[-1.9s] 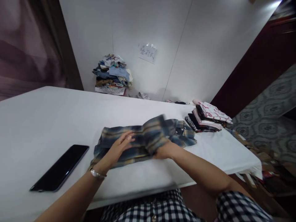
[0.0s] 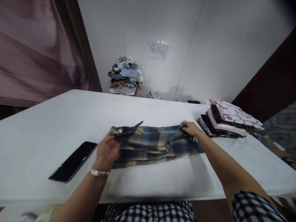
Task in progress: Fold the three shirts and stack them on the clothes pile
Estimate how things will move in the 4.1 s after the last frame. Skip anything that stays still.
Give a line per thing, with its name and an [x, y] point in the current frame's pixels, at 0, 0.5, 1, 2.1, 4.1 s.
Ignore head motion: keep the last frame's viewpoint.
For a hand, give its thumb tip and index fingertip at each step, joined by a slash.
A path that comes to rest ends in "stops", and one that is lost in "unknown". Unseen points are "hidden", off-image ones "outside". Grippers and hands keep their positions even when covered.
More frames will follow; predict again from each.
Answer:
blue and yellow plaid shirt: [153, 145] [152, 144] [151, 144] [149, 144] [163, 143]
left hand: [116, 137]/[114, 133] [137, 146]/[134, 135] unknown
right hand: [184, 129]/[180, 126] [173, 138]/[170, 134] [175, 144]/[171, 141] [173, 128]/[176, 124] [169, 139]/[167, 135]

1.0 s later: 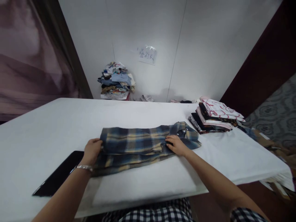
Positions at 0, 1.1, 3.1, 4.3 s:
blue and yellow plaid shirt: [144, 146] [142, 147] [156, 144] [153, 143]
right hand: [167, 144]/[164, 141] [166, 129]/[168, 124] [162, 139]/[160, 136] [187, 131]/[190, 130]

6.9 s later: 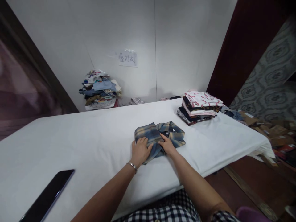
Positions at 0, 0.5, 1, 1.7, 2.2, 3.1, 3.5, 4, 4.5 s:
blue and yellow plaid shirt: [158, 138] [159, 141] [157, 140] [152, 149] stops
left hand: [151, 143]/[149, 140] [152, 130]/[150, 124] unknown
right hand: [158, 142]/[157, 133] [169, 154]/[169, 153] [161, 141]/[162, 144] [168, 157]/[164, 153] [163, 141]/[162, 137] [151, 146]/[154, 137] [152, 146]/[154, 137] [152, 145]/[154, 137] [155, 143]/[155, 137]

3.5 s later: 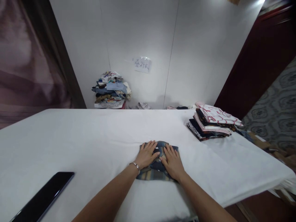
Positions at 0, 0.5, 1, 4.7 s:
blue and yellow plaid shirt: [159, 162] [158, 161] [159, 160] [221, 113]
left hand: [159, 152]/[157, 143] [159, 160]/[157, 149] [158, 163]/[156, 151] [145, 189]/[150, 175]
right hand: [161, 157]/[163, 147] [162, 156]/[163, 147] [165, 155]/[164, 148] [199, 125]/[194, 123]

